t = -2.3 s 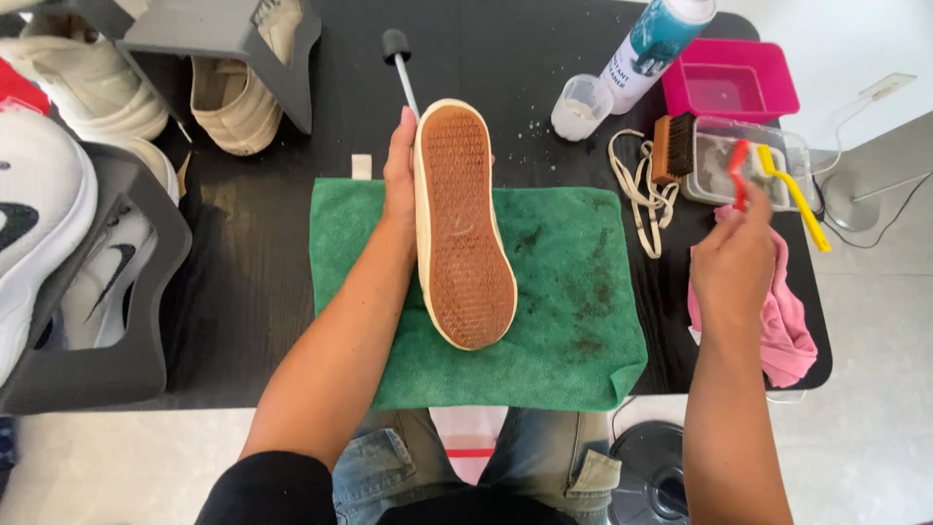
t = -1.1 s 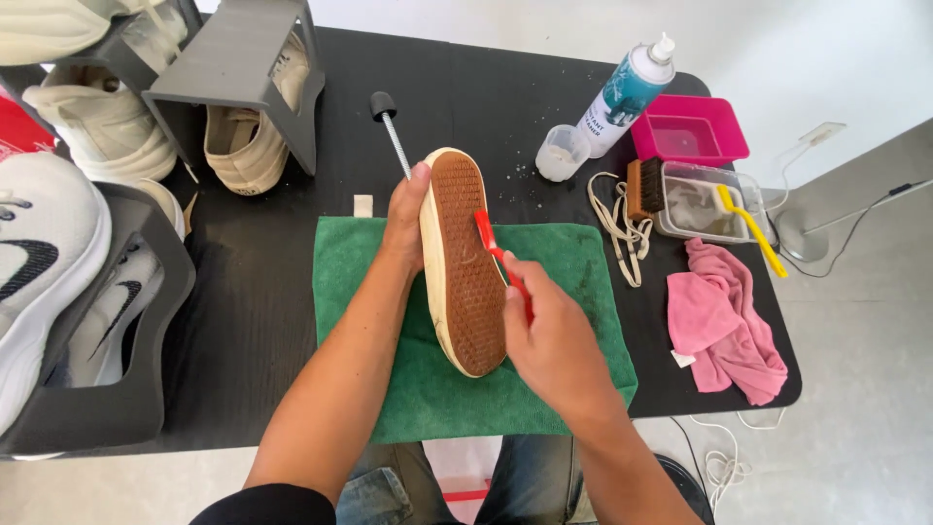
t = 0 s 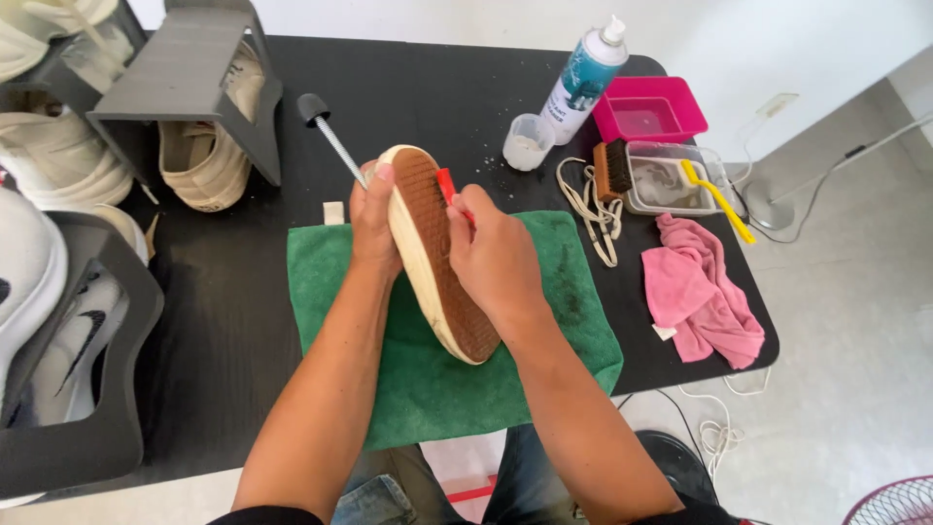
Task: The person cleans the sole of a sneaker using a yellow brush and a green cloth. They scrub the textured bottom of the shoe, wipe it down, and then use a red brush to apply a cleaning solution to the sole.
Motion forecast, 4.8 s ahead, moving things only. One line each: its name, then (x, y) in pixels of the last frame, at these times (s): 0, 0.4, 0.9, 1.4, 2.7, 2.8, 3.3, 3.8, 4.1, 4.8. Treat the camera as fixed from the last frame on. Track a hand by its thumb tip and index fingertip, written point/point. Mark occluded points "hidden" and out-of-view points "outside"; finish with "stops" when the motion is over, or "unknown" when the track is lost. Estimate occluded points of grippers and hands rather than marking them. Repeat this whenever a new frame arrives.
cream sneaker with brown sole: (437, 257) (450, 267) (439, 269) (436, 279) (439, 286) (441, 286) (434, 281) (436, 282) (439, 284) (440, 292)
red brush: (452, 195) (465, 196) (452, 208) (505, 262) (469, 236) (476, 214) (462, 216) (480, 217) (482, 224) (491, 228)
left hand: (387, 165)/(394, 171) (404, 170)/(416, 179) (399, 168)/(412, 179) (382, 185)/(421, 162) (423, 182)/(445, 198) (424, 183)/(446, 197) (414, 172)/(432, 202) (415, 177)/(438, 204) (423, 174)/(442, 201) (426, 182)/(447, 197)
right hand: (455, 215)/(455, 224) (460, 214)/(463, 222) (460, 230)/(462, 240) (502, 265)/(502, 280) (472, 235)/(502, 233) (475, 230)/(507, 226) (460, 225)/(498, 230) (476, 226)/(511, 232) (480, 230)/(517, 234) (492, 234)/(527, 241)

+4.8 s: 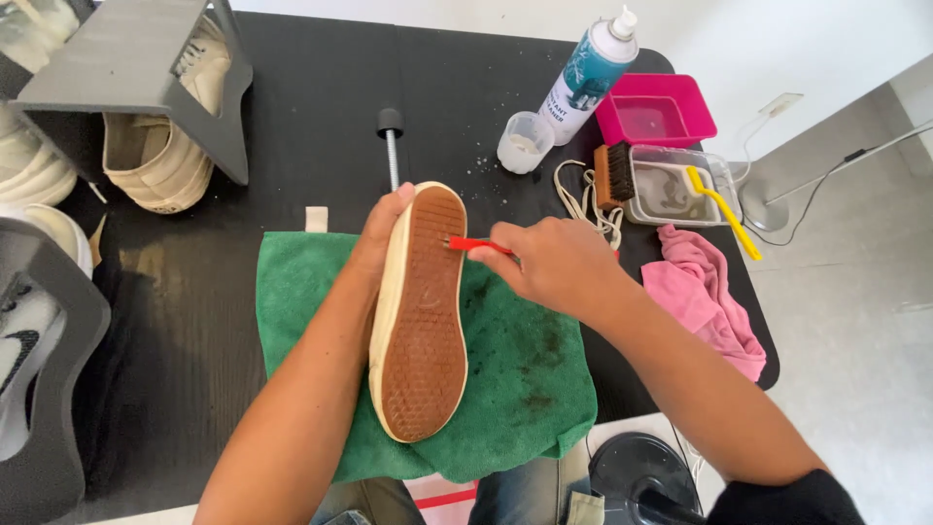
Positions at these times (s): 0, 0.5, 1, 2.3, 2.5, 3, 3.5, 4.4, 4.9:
cream sneaker with brown sole: (420, 312) (412, 313) (414, 302) (439, 303) (439, 290) (437, 294) (432, 302) (432, 311) (426, 305)
red brush: (478, 245) (522, 213) (496, 232) (466, 242) (461, 213) (462, 217) (462, 197) (469, 258) (453, 212)
left hand: (407, 190)/(431, 206) (389, 195)/(436, 194) (395, 204)/(447, 190) (414, 179)/(410, 200) (406, 177)/(400, 199) (409, 171)/(403, 203) (411, 181)/(408, 206) (410, 181)/(415, 204) (406, 182)/(406, 210)
right hand: (480, 252)/(518, 260) (522, 223)/(534, 243) (497, 246)/(494, 267) (468, 253)/(461, 255) (464, 229)/(457, 230) (465, 234)/(457, 232) (464, 219)/(457, 226) (473, 268)/(467, 279) (463, 244)/(452, 246)

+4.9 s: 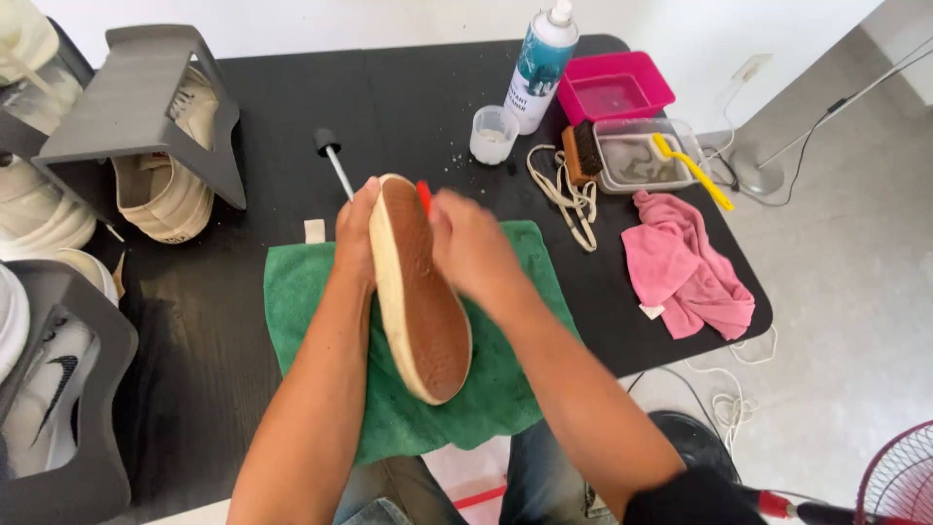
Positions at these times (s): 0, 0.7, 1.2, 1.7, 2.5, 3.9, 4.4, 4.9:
cream sneaker with brown sole: (417, 289) (415, 294) (418, 289) (416, 292) (397, 299) (484, 315) (481, 309) (489, 301)
red brush: (426, 198) (429, 216) (432, 198) (435, 229) (470, 242) (503, 290) (540, 252) (466, 306)
left hand: (381, 179)/(387, 205) (384, 176)/(390, 203) (386, 181)/(389, 207) (383, 180)/(388, 207) (352, 200)/(398, 185) (383, 388)/(300, 343) (455, 364)/(425, 280) (468, 364)/(439, 289)
right hand: (438, 225)/(431, 229) (445, 240)/(439, 250) (447, 226)/(439, 237) (445, 247)/(437, 254) (489, 249)/(470, 260) (532, 359)/(522, 294) (523, 301)/(539, 275) (472, 325)/(481, 319)

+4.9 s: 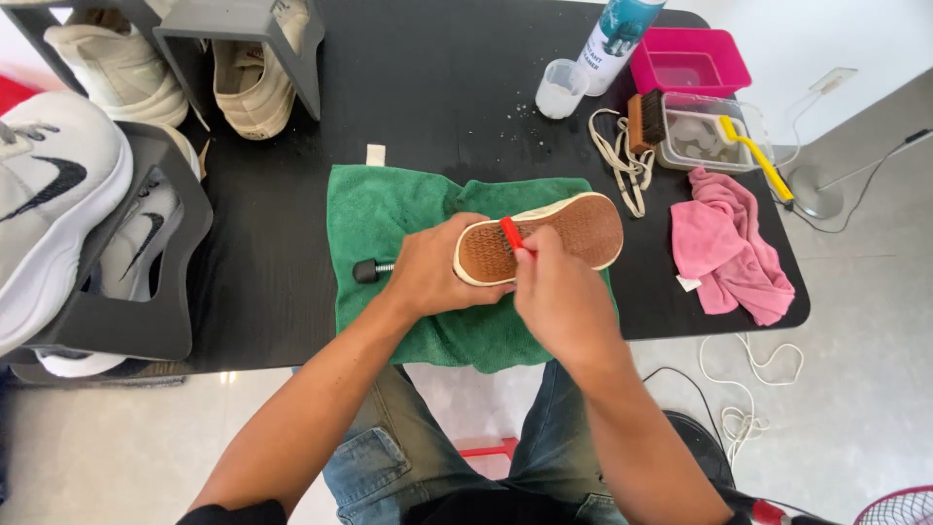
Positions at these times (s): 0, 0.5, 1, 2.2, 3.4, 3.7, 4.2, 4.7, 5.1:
cream sneaker with brown sole: (536, 238) (536, 233) (537, 226) (536, 229) (533, 229) (533, 224) (531, 215) (535, 221) (537, 222)
red brush: (515, 238) (499, 228) (498, 217) (513, 238) (502, 236) (492, 218) (489, 204) (488, 212) (493, 212)
left hand: (508, 292)/(490, 221) (509, 286)/(480, 225) (505, 281)/(475, 233) (508, 290)/(480, 229) (508, 292)/(477, 238) (509, 284)/(473, 234) stops
right hand: (518, 254)/(525, 254) (501, 240)/(522, 254) (500, 236)/(515, 251) (521, 258)/(531, 249) (505, 250)/(534, 262) (491, 227)/(517, 245) stops

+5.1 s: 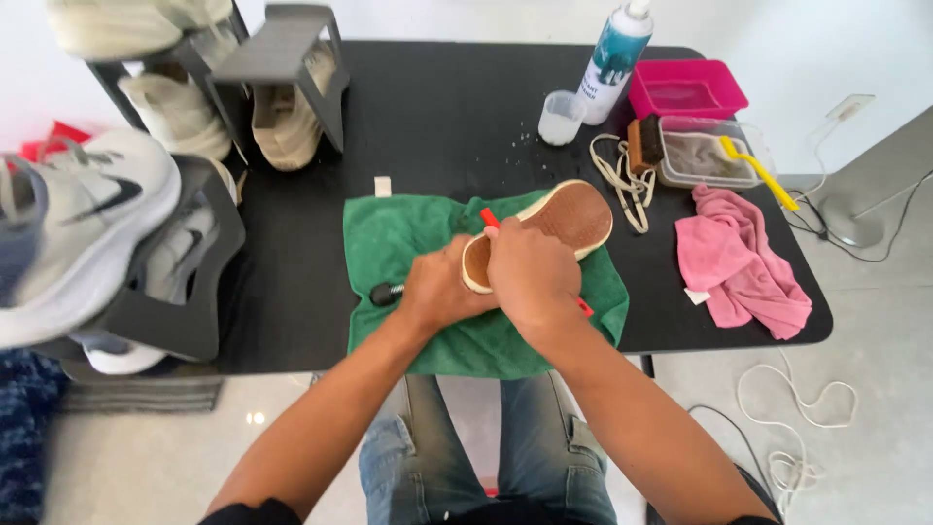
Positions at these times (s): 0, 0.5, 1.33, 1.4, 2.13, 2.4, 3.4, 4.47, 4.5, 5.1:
cream sneaker with brown sole: (536, 232) (531, 221) (529, 232) (530, 232) (529, 233) (530, 234) (524, 243) (519, 245) (518, 245) (507, 253)
red brush: (491, 222) (480, 212) (575, 239) (584, 244) (552, 262) (539, 252) (534, 230) (618, 169) (650, 150) (701, 151)
left hand: (508, 290)/(473, 249) (507, 286)/(472, 248) (506, 282)/(473, 235) (507, 282)/(474, 235) (507, 286)/(475, 236) (506, 292)/(477, 238) (502, 294)/(470, 244) (493, 296)/(465, 242) (492, 295)/(463, 242) (480, 306)/(455, 252)
right hand: (486, 231)/(512, 249) (483, 231)/(505, 251) (598, 277)/(583, 274) (588, 279)/(577, 258) (570, 284)/(556, 270) (563, 262)/(565, 276) (528, 229)/(572, 239) (642, 183)/(653, 200) (672, 170)/(678, 186) (714, 154)/(712, 155)

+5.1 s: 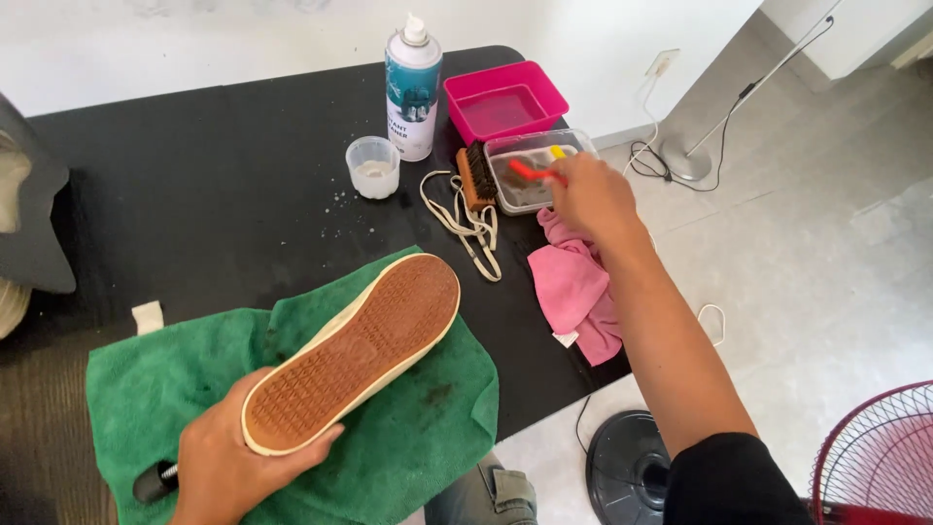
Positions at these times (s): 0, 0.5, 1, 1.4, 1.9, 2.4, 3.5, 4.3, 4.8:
cream sneaker with brown sole: (354, 353) (353, 355) (354, 357) (358, 353) (358, 344) (343, 366) (342, 358) (344, 358) (336, 358)
red brush: (539, 174) (554, 122) (506, 104) (495, 92) (499, 105) (316, 362) (301, 358) (315, 350) (333, 348)
left hand: (333, 438)/(283, 377) (334, 440)/(285, 377) (340, 435)/(311, 380) (340, 433)/(302, 373) (340, 428)/(285, 357) (337, 439)/(286, 374) (332, 434)/(286, 369) (332, 432)/(285, 372) (326, 431)/(279, 369)
right hand: (552, 176)/(551, 174) (569, 126)/(568, 130) (522, 104)/(521, 120) (514, 93)/(523, 112) (516, 111)/(517, 130) (309, 369)/(364, 354) (289, 361)/(358, 346) (304, 353)/(370, 338) (307, 355)/(375, 343)

